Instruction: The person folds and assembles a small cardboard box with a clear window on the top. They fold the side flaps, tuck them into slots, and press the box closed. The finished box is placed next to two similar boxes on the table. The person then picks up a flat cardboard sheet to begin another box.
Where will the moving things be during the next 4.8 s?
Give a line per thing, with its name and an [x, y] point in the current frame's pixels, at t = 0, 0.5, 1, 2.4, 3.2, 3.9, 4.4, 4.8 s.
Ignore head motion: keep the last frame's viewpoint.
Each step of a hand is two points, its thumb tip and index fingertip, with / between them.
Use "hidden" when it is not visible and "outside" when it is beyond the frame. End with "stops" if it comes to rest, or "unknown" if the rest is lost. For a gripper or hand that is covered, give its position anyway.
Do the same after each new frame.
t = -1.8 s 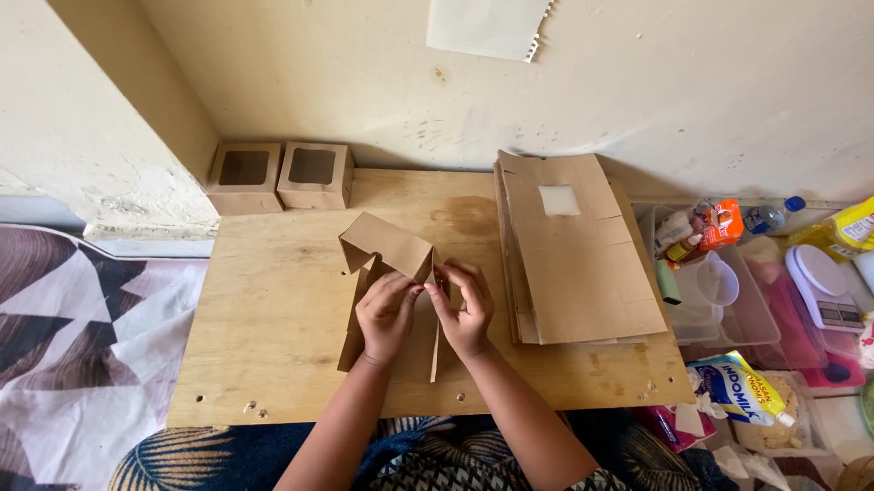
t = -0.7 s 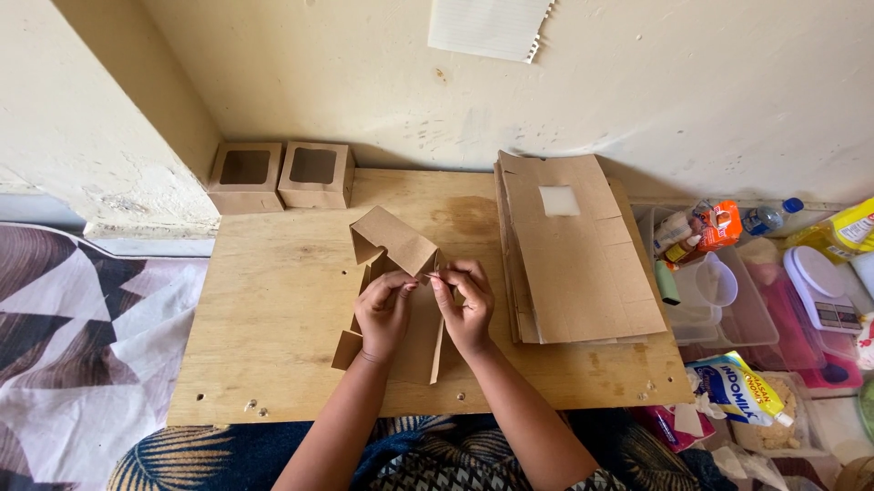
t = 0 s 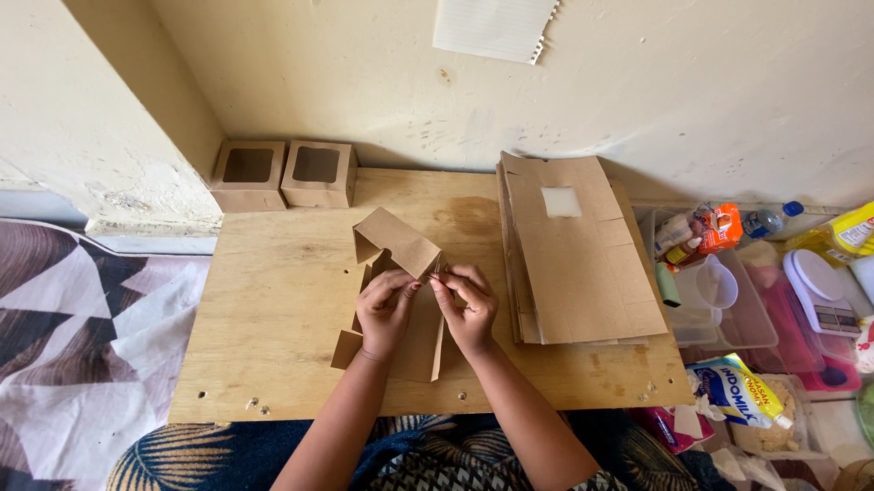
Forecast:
brown cardboard box with clear window: [397, 273] [400, 270] [396, 272] [395, 283] [392, 276] [397, 266] [387, 280] [377, 273]
left hand: [419, 280]/[417, 283] [423, 282]/[423, 284] [416, 281]/[416, 282] [415, 292]/[405, 279] [408, 280]/[397, 290] [418, 268]/[413, 276] [385, 257]/[387, 281] [364, 242]/[373, 265]
right hand: [435, 278]/[435, 278] [432, 279]/[436, 282] [431, 285]/[438, 286] [414, 302]/[421, 298] [439, 273]/[437, 258] [442, 275]/[440, 255] [446, 290]/[439, 240] [401, 315]/[424, 247]

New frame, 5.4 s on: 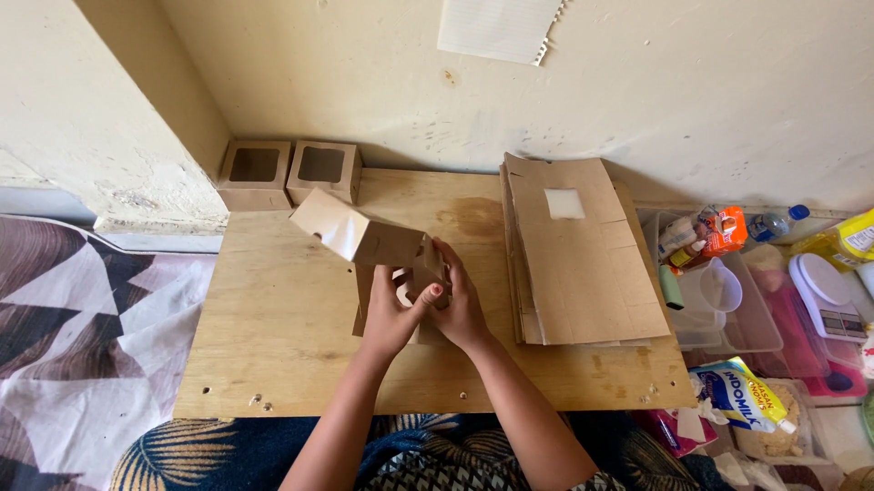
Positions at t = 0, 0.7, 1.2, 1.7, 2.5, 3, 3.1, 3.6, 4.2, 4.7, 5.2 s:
brown cardboard box with clear window: [384, 258] [383, 260] [383, 282] [381, 287] [372, 285] [371, 278] [373, 276] [376, 274] [378, 274] [375, 279] [380, 287]
left hand: [443, 285]/[401, 240] [387, 251]/[378, 268] [437, 275]/[431, 263] [439, 292]/[423, 298] [428, 280]/[421, 296] [420, 275]/[414, 285] [429, 272]/[423, 280] [428, 272]/[425, 276] [421, 274]/[420, 283] [430, 266]/[422, 280] [422, 293]/[407, 314]
right hand: [414, 292]/[441, 239] [420, 303]/[422, 248] [429, 290]/[455, 240] [424, 292]/[444, 252] [422, 285]/[429, 262] [429, 279]/[429, 265] [433, 277]/[432, 263] [441, 277]/[437, 272] [441, 276]/[436, 277] [437, 274]/[437, 274] [435, 276]/[438, 269]

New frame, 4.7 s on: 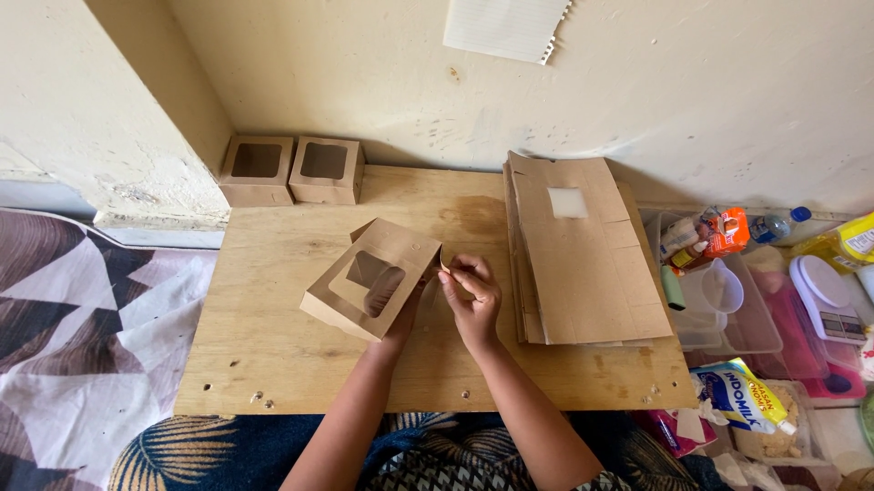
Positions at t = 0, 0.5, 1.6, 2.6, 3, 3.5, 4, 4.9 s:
brown cardboard box with clear window: [377, 277] [381, 285] [381, 292] [377, 299] [379, 301] [373, 300] [375, 294] [378, 263]
left hand: [432, 265]/[424, 278] [423, 292]/[408, 312] [421, 304]/[409, 302] [409, 306]/[398, 298] [410, 303]/[401, 309] [415, 301]/[411, 285] [431, 289]/[416, 269] [426, 277]/[412, 271]
right hand: [440, 273]/[439, 273] [437, 274]/[440, 267] [436, 291]/[446, 301] [433, 291]/[435, 289] [428, 302]/[431, 300] [420, 308]/[427, 306] [420, 300]/[427, 299] [437, 279]/[438, 245]

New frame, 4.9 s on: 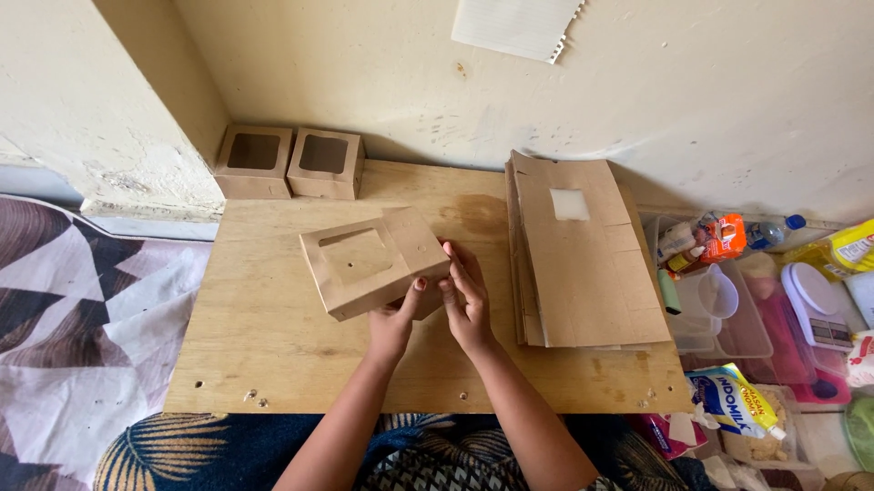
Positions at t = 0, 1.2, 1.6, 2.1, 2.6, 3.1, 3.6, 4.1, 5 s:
brown cardboard box with clear window: [382, 262] [412, 236] [402, 239] [393, 253] [385, 249] [376, 252] [374, 249] [371, 246] [379, 250]
left hand: [431, 278]/[416, 271] [440, 287]/[427, 252] [444, 300]/[437, 277] [434, 289]/[442, 272] [438, 284]/[435, 288] [438, 280]/[436, 267] [428, 283]/[427, 272] [426, 278]/[426, 270] [430, 275]/[423, 271]
right hand: [443, 280]/[445, 246] [452, 274]/[473, 243] [451, 267]/[471, 234] [422, 286]/[454, 243] [421, 289]/[451, 241] [427, 284]/[440, 252] [431, 282]/[441, 261] [434, 279]/[437, 268] [443, 277]/[438, 270]

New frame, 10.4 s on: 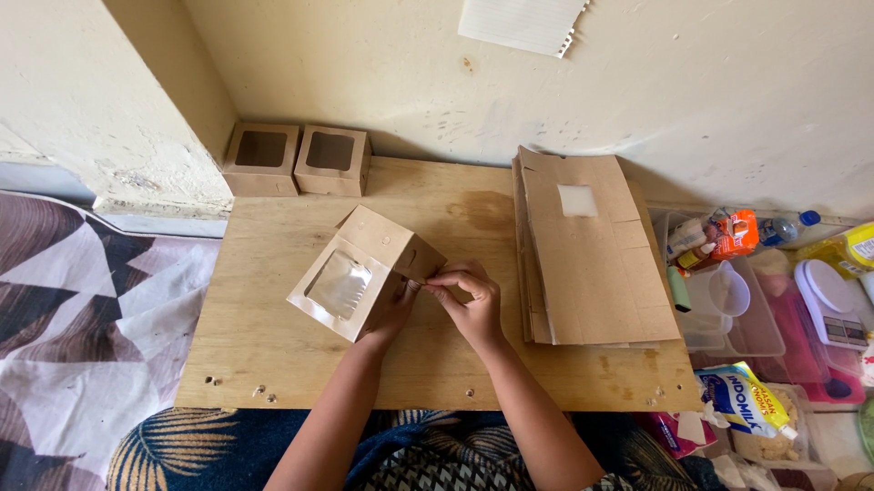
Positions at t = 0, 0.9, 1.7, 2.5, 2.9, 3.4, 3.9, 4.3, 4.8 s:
brown cardboard box with clear window: [366, 270] [388, 278] [417, 276] [396, 245] [369, 240] [397, 251] [406, 257] [403, 263] [382, 262]
left hand: [432, 274]/[416, 291] [397, 286]/[392, 284] [407, 285]/[404, 284] [439, 279]/[445, 274] [410, 261]/[391, 239] [439, 275]/[411, 228] [438, 262]/[429, 280] [407, 251]/[405, 257] [388, 240]/[384, 243]
right hand: [427, 282]/[428, 280] [448, 273]/[450, 270] [471, 261]/[475, 268] [465, 267]/[468, 234] [413, 296]/[452, 236] [437, 278]/[452, 242] [427, 286]/[452, 240] [418, 284]/[438, 238] [426, 282]/[428, 247]

